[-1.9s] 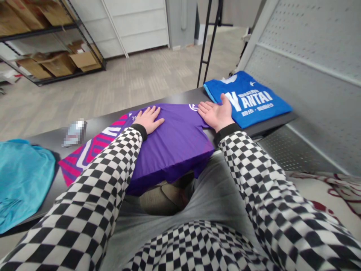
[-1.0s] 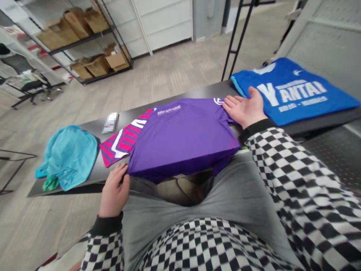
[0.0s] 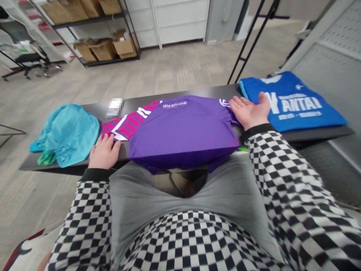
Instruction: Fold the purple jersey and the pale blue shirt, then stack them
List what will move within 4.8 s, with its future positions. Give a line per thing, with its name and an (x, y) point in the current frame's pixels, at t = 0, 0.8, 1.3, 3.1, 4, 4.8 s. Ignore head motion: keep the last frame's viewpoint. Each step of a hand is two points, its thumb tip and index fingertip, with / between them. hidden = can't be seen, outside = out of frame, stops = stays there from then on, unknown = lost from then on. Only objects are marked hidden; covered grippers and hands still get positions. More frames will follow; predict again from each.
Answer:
purple jersey with pink-striped sleeve: (180, 130) (180, 130) (179, 131) hidden (173, 138) (176, 138)
left hand: (119, 142)/(113, 134) (129, 156)/(127, 157) (128, 156)/(126, 156) (132, 186)/(136, 182) (137, 185)/(142, 182) (151, 176)/(158, 173)
right hand: (254, 88)/(239, 90) (246, 145)/(248, 145) (237, 143)/(241, 143) unknown

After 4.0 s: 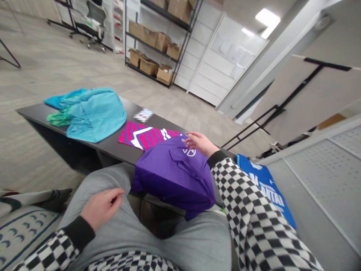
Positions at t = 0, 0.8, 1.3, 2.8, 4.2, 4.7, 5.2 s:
purple jersey with pink-striped sleeve: (174, 167) (172, 167) (174, 163) (175, 163) (171, 160) stops
left hand: (120, 196)/(124, 195) (149, 196)/(155, 195) (177, 167)/(178, 165) (181, 169)/(182, 162) (208, 203)/(201, 212) (199, 212)/(200, 208) (193, 216)/(193, 215)
right hand: (188, 136)/(186, 135) (202, 152)/(203, 147) (202, 152)/(202, 148) (203, 151)/(201, 147) (202, 150)/(200, 148) stops

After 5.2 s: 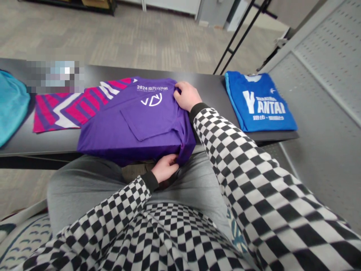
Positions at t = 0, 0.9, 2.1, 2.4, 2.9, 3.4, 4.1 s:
left hand: (182, 165)/(183, 163) (178, 147)/(171, 160) (180, 161)/(180, 160) (175, 163)/(172, 167) (160, 164)/(159, 169) (166, 174)/(163, 173) (45, 108)/(35, 115)
right hand: (172, 88)/(172, 86) (172, 88)/(172, 86) (180, 84)/(177, 85) (179, 84)/(176, 87) (179, 83)/(176, 88) (181, 85)/(176, 88) (181, 88)/(174, 86)

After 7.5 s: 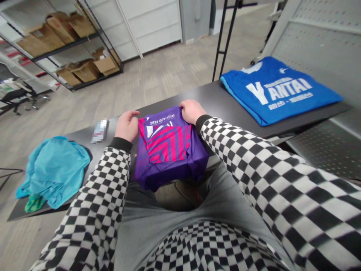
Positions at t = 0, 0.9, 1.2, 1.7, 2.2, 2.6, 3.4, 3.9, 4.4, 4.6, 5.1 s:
left hand: (137, 120)/(142, 116) (133, 124)/(137, 123) (141, 127)/(139, 119) (146, 134)/(143, 123) (126, 140)/(125, 131) (143, 196)/(145, 194) (156, 188)/(154, 186) (148, 177)/(147, 181) (153, 176)/(152, 183) (147, 175)/(147, 175) (139, 147)/(139, 137)
right hand: (184, 109)/(180, 110) (188, 104)/(183, 102) (184, 107)/(182, 104) (187, 106)/(183, 106) stops

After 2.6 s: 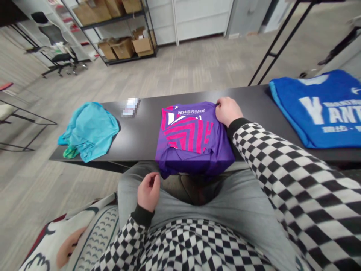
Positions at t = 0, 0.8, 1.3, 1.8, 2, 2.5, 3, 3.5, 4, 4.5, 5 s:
left hand: (158, 177)/(159, 175) (171, 174)/(169, 171) (167, 161)/(165, 165) (173, 162)/(171, 168) (168, 159)/(167, 160) (164, 131)/(166, 123) (160, 120)/(163, 113) (164, 121)/(163, 112) (159, 117)/(158, 110) (153, 181)/(152, 177) (168, 172)/(167, 162)
right hand: (219, 104)/(215, 105) (217, 104)/(215, 104) (217, 104)/(215, 105) (216, 104)/(215, 105) (216, 104)/(214, 104) (215, 104)/(214, 104) (216, 104)/(214, 105) (214, 105)/(215, 104) (218, 104)/(216, 105) (215, 100)/(215, 103) (249, 106)/(245, 102)

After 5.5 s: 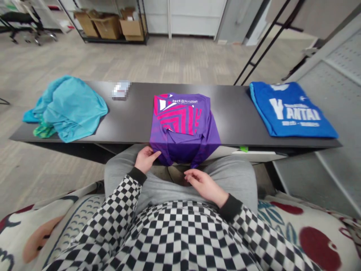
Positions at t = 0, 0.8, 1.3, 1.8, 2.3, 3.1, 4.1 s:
purple jersey with pink-striped sleeve: (184, 128) (184, 130) (182, 130) (183, 132) (183, 128) (189, 126) (190, 117)
left hand: (162, 152)/(154, 153) (167, 159)/(165, 157) (165, 159)/(162, 157) (164, 121)/(166, 113) (177, 111)/(171, 100) (183, 88)/(178, 82) (159, 106)/(161, 100)
right hand: (186, 176)/(183, 174) (187, 171)/(185, 171) (202, 158)/(202, 156) (206, 117)/(203, 113) (191, 110)/(198, 100) (194, 89)/(199, 84) (231, 97)/(228, 97)

